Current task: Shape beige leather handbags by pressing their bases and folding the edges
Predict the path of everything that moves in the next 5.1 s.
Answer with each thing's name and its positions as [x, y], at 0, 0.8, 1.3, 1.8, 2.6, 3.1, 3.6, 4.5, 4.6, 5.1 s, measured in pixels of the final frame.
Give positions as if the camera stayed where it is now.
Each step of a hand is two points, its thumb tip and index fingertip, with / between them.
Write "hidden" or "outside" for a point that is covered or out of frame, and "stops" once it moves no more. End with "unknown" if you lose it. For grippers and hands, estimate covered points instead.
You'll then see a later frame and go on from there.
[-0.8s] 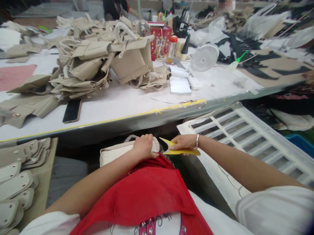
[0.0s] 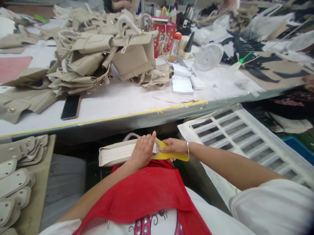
beige leather handbag: [127, 153] [124, 152] [124, 152] [127, 152] [130, 151] [131, 150] [133, 149] [128, 152] [128, 153] [126, 151]
yellow plastic shaping tool: [167, 152] [157, 157] [170, 134] [151, 126] [105, 136] [104, 137] [109, 137] [120, 142] [120, 142] [119, 164]
left hand: [152, 149]/[155, 133] [149, 157]/[149, 137] [152, 154]/[149, 138] [135, 153]/[133, 138] unknown
right hand: [159, 151]/[160, 151] [153, 151]/[153, 153] [165, 129]/[165, 127] [146, 125]/[144, 130] [90, 144]/[103, 141] [88, 147]/[102, 143] [92, 146]/[105, 144] [110, 140]/[122, 141] [111, 140]/[123, 141] [118, 166]/[123, 167]

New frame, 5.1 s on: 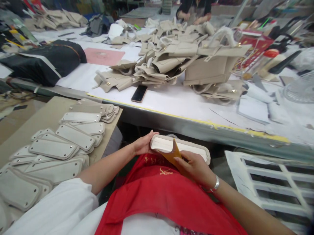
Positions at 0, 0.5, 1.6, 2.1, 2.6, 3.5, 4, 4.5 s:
beige leather handbag: [181, 149] [179, 150] [182, 149] [175, 150] [176, 148] [177, 151] [173, 149] [176, 150]
yellow plastic shaping tool: [176, 157] [152, 158] [148, 164] [157, 150] [165, 138] [202, 115] stops
left hand: [153, 131]/[160, 135] [144, 127]/[158, 133] [155, 128]/[160, 133] [168, 134]/[163, 135] [151, 125]/[157, 129] [158, 136]/[162, 135] [159, 137]/[163, 135] [167, 149]/[168, 136]
right hand: [175, 158]/[176, 161] [153, 155]/[153, 159] [153, 154]/[149, 157] unknown

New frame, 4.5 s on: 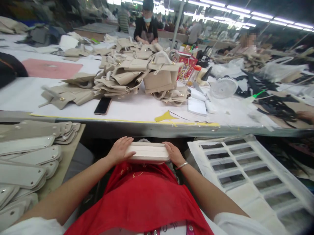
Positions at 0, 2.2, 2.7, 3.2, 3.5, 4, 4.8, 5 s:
beige leather handbag: [146, 152] [146, 150] [146, 150] [145, 152] [144, 144] [144, 144] [148, 142] [144, 144]
beige studded base panel: hidden outside outside [21, 157] [140, 154] [145, 148] [149, 148] [148, 148]
left hand: [135, 153]/[135, 141] [2, 194]/outside unknown

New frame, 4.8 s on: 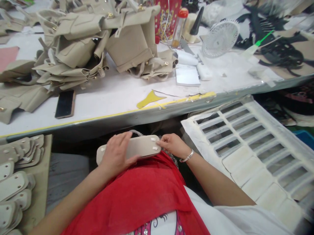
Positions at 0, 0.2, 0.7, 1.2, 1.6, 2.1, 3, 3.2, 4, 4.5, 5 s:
beige leather handbag: [134, 136] [130, 139] stops
left hand: [136, 154]/[131, 134] [156, 155]/[153, 135] [155, 152]/[154, 138] [155, 153]/[153, 137] [152, 157]/[148, 134] [94, 155]/[93, 162] [94, 155]/[94, 162] [93, 156]/[93, 163] [143, 158]/[142, 135] [151, 157]/[150, 137] [150, 158]/[148, 136]
right hand: [156, 142]/[161, 147] [157, 142]/[162, 147] [157, 142]/[163, 146] [157, 143]/[162, 147] [157, 142]/[162, 147] [151, 143]/[160, 148] [147, 144]/[157, 149] [147, 144]/[156, 149] [153, 143]/[160, 147] stops

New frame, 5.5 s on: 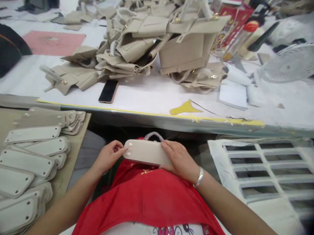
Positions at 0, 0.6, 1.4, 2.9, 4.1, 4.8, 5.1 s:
left hand: [127, 148]/[123, 149] [125, 149]/[122, 153] [124, 150]/[121, 154] [125, 160]/[127, 149] [123, 160]/[126, 151] [123, 149]/[126, 142] [123, 148]/[124, 144]
right hand: [162, 166]/[162, 144] [152, 166]/[153, 146] [131, 160]/[133, 143] [135, 161]/[139, 144] [127, 157]/[133, 139] stops

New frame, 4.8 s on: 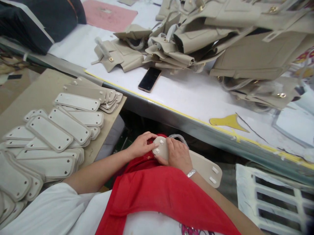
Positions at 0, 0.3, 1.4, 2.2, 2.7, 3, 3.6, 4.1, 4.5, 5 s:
beige leather handbag: [182, 144] [182, 144] [187, 144] [184, 143] [184, 146] [191, 150] [192, 151] [189, 150] [186, 150] [185, 151]
left hand: [157, 145]/[159, 139] [157, 145]/[156, 140] [161, 145]/[154, 149] [158, 143]/[150, 147] [162, 148]/[160, 137] [163, 147]/[161, 141] [166, 148]/[163, 141] [180, 173]/[185, 149] [180, 174]/[182, 149] [181, 162]/[181, 149]
right hand: [158, 154]/[166, 138] [157, 156]/[166, 138] [160, 155]/[167, 140] [170, 162]/[177, 144] [213, 185]/[225, 171] [231, 182]/[219, 171] [214, 173]/[211, 165] [196, 161]/[193, 155] [188, 156]/[190, 158] [181, 161]/[183, 151]

